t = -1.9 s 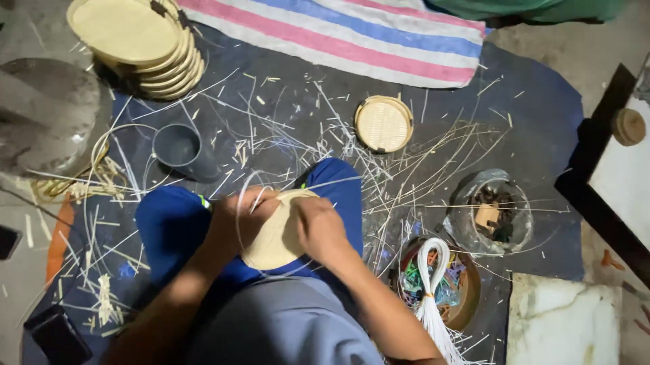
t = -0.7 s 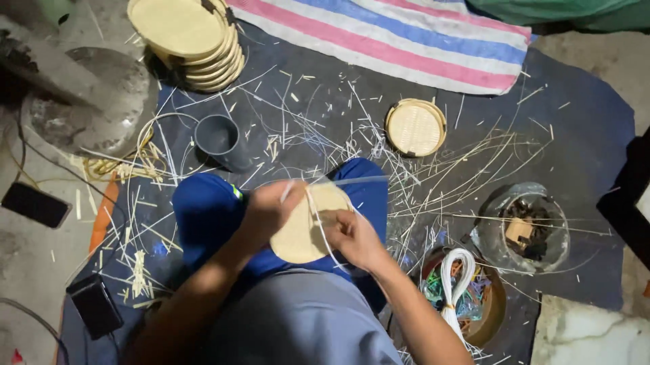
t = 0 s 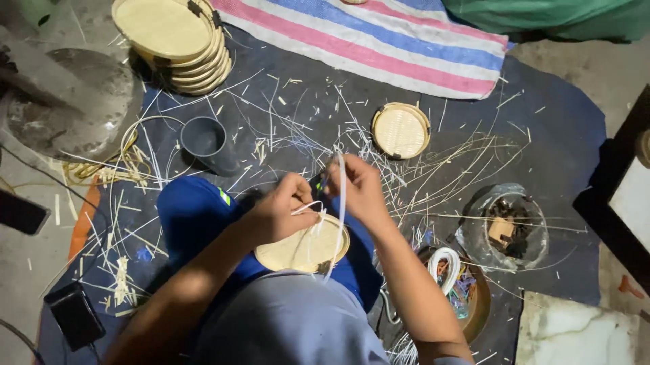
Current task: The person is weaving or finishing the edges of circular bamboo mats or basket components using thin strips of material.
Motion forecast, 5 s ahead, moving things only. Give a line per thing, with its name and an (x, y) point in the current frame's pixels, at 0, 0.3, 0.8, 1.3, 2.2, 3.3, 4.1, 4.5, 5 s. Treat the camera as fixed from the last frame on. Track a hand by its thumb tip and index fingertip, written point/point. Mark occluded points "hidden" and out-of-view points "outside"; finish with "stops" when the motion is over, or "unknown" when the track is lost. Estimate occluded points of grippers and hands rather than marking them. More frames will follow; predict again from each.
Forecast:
round woven bamboo tray: (303, 244) (304, 245) (293, 238) (298, 238) (295, 237) (297, 233) (296, 233) (291, 235) (300, 235)
thin white binding strip: (342, 203) (314, 219) (300, 191) (318, 200) (319, 195) (284, 207) (295, 226) (304, 200) (308, 152)
left hand: (315, 220)/(311, 197) (315, 221)/(308, 161) (303, 201)/(303, 198) (303, 200)/(304, 198) (304, 201)/(303, 198) (299, 196)/(304, 194) (300, 196)/(305, 191) (299, 196)/(305, 192) (306, 206)/(310, 194)
right hand: (333, 168)/(331, 165) (318, 209)/(314, 207) (317, 221)/(318, 209) (336, 214)/(348, 221) (324, 216)/(318, 198) (292, 228)/(290, 215) (291, 261)/(284, 243) (299, 218)/(298, 207) (324, 192)/(322, 193)

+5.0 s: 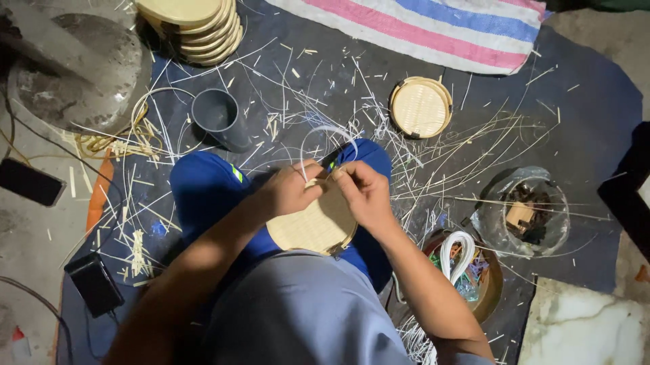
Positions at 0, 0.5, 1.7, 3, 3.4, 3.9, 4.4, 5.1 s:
round woven bamboo tray: (312, 218) (317, 223) (325, 228) (319, 229) (320, 229) (324, 218) (312, 213) (309, 216)
thin white binding strip: (323, 132) (335, 211) (358, 174) (438, 179) (335, 199) (350, 164) (339, 165) (330, 174)
left hand: (319, 189)/(324, 176) (329, 194)/(326, 182) (327, 207)/(332, 200) (325, 204)/(331, 196) (324, 208)/(330, 201) (301, 186)/(310, 173) (301, 180)/(307, 179) (295, 188)/(309, 182)
right hand: (338, 175)/(336, 176) (340, 186)/(332, 177) (344, 187)/(343, 191) (588, 158)/(578, 164) (343, 197)/(344, 201) (379, 188)/(378, 179) (346, 185)/(345, 179) (318, 183)/(307, 187)

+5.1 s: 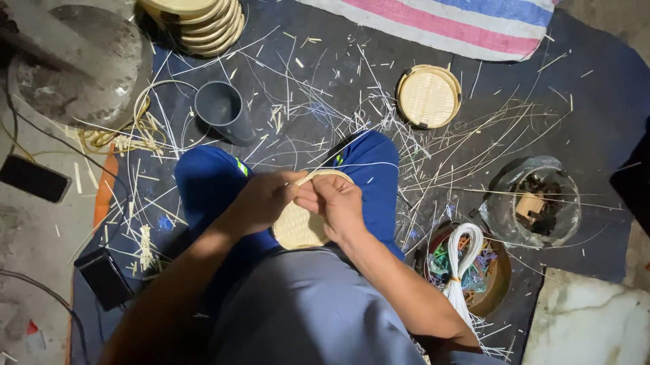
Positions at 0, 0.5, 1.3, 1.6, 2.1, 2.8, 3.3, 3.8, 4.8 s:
thin white binding strip: (330, 167) (329, 164) (333, 159) (333, 160) (332, 159) (318, 154) (381, 160) (372, 170) (312, 132)
left hand: (295, 182)/(309, 176) (301, 181)/(313, 175) (307, 173)/(304, 173) (307, 175)/(313, 173) (305, 171)/(306, 171) (307, 166)/(307, 166) (303, 161)/(303, 161) (307, 174)/(309, 169) (311, 178)/(313, 178)
right hand: (319, 177)/(308, 181) (316, 178)/(307, 182) (337, 175)/(344, 177) (326, 176)/(324, 176) (322, 173)/(323, 175) (327, 154)/(323, 150) (459, 163)/(461, 162) (442, 187)/(446, 188) (330, 137)/(330, 145)

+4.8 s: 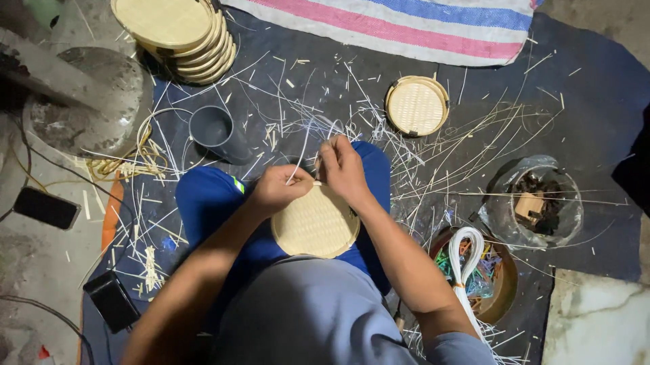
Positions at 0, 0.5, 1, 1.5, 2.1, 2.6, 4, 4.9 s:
round woven bamboo tray: (315, 220) (315, 218) (315, 216) (311, 216) (313, 215) (317, 221) (320, 204) (316, 210)
thin white binding strip: (307, 142) (302, 142) (304, 138) (285, 153) (359, 209) (351, 195) (320, 183) (319, 146)
left hand: (309, 186)/(311, 186) (310, 186)/(311, 185) (307, 185)/(306, 182) (305, 178)/(308, 177) (305, 179)/(308, 177) (315, 190)/(318, 182) (298, 173)/(305, 168) (298, 171)/(303, 168)
right hand: (323, 145)/(324, 152) (315, 153)/(316, 163) (316, 170)/(322, 170) (322, 215)/(325, 209) (357, 219)/(361, 211) (332, 149)/(331, 152) (303, 193)/(312, 193) (313, 203)/(317, 195)

